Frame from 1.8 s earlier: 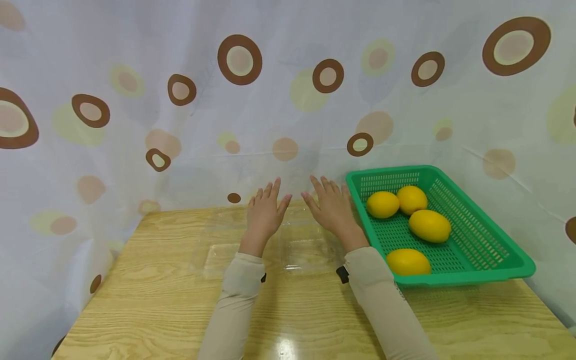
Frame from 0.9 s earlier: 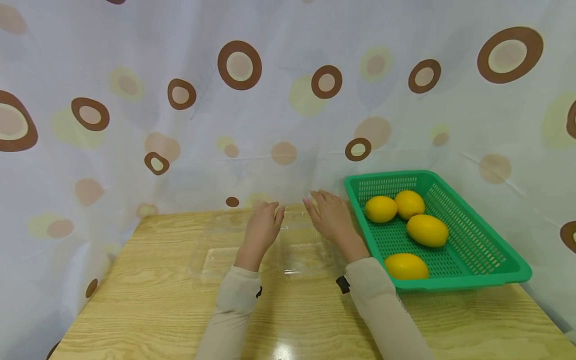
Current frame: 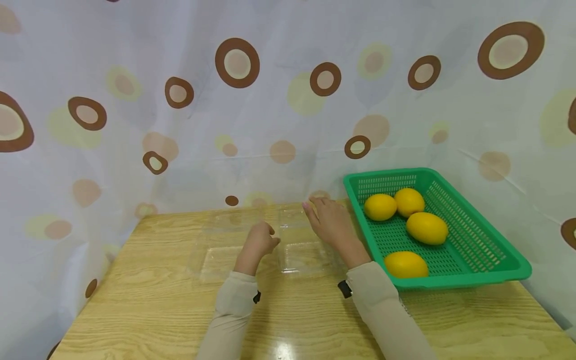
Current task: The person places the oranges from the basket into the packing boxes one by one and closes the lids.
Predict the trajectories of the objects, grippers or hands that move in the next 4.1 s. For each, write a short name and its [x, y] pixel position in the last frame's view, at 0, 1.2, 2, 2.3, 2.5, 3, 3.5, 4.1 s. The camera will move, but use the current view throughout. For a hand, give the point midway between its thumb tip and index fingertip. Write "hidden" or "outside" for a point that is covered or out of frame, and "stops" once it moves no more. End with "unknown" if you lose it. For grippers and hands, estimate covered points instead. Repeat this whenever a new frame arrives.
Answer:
right hand: [312, 201] [306, 204] [308, 189] [323, 182] [337, 180] [362, 184] [374, 193] [383, 199]

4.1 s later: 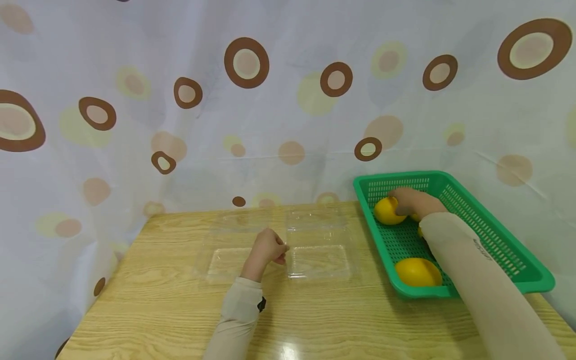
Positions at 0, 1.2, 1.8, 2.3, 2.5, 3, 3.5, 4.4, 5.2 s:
yellow-orange citrus fruit: [390, 211] [391, 212] [390, 212] [392, 214] [393, 215] [394, 212] [393, 203] [375, 188] [337, 187]
right hand: [394, 203] [391, 207] [392, 214] [391, 215] [393, 216] [392, 213] [394, 204] [379, 188] [344, 188]

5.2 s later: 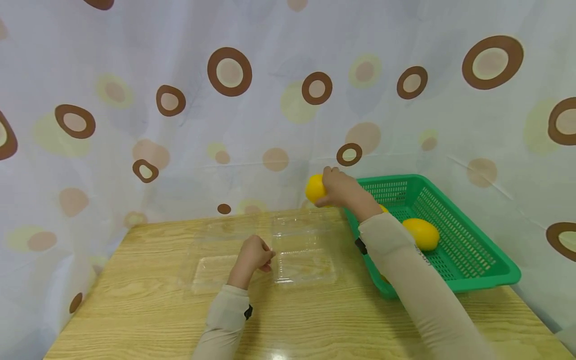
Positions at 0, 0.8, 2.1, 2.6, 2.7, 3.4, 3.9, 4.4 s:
yellow-orange citrus fruit: [320, 190] [300, 230] [292, 254] stops
right hand: [327, 191] [307, 232] [296, 245] [292, 248] [291, 248] [294, 254] [302, 248] [354, 221]

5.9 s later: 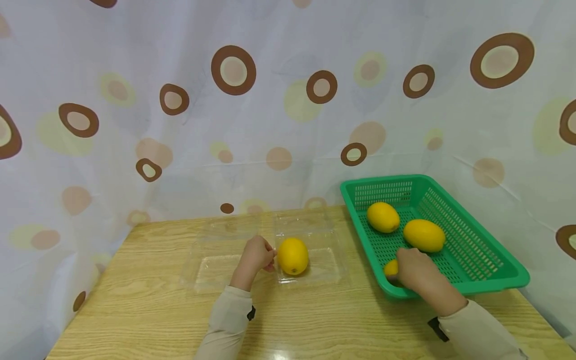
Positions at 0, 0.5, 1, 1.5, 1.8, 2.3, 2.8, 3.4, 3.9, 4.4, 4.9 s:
yellow-orange citrus fruit: [400, 272] [399, 269] [398, 267] [396, 251] [394, 242] [380, 235] [346, 246] [324, 246] [321, 249] stops

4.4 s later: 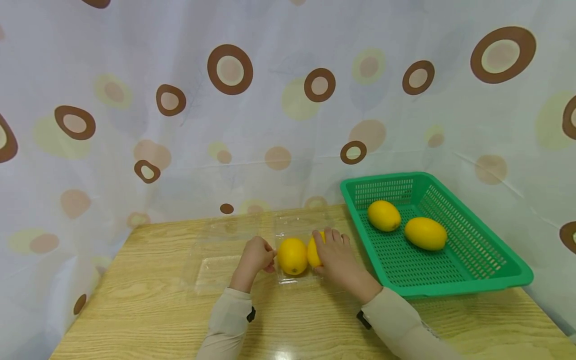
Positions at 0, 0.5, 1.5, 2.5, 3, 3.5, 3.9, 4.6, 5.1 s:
left hand: [283, 253] [283, 252] [283, 252] [281, 231] [285, 232] [284, 230] [285, 227] [282, 222] [278, 216]
right hand: [320, 249] [322, 250] [320, 249] [331, 230] [332, 226] [332, 226] [335, 221] [337, 218] [339, 213]

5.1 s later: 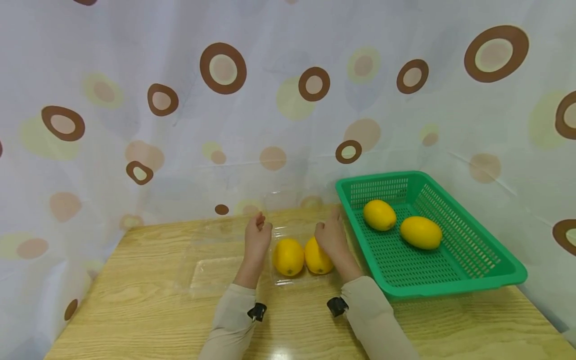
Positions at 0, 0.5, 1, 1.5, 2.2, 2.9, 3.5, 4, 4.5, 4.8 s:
left hand: [273, 217] [273, 211] [275, 217] [280, 227] [282, 237] [284, 249] [283, 252] [280, 257] [284, 277] [285, 277]
right hand: [334, 213] [339, 203] [335, 211] [333, 221] [332, 236] [335, 245] [340, 251] unknown

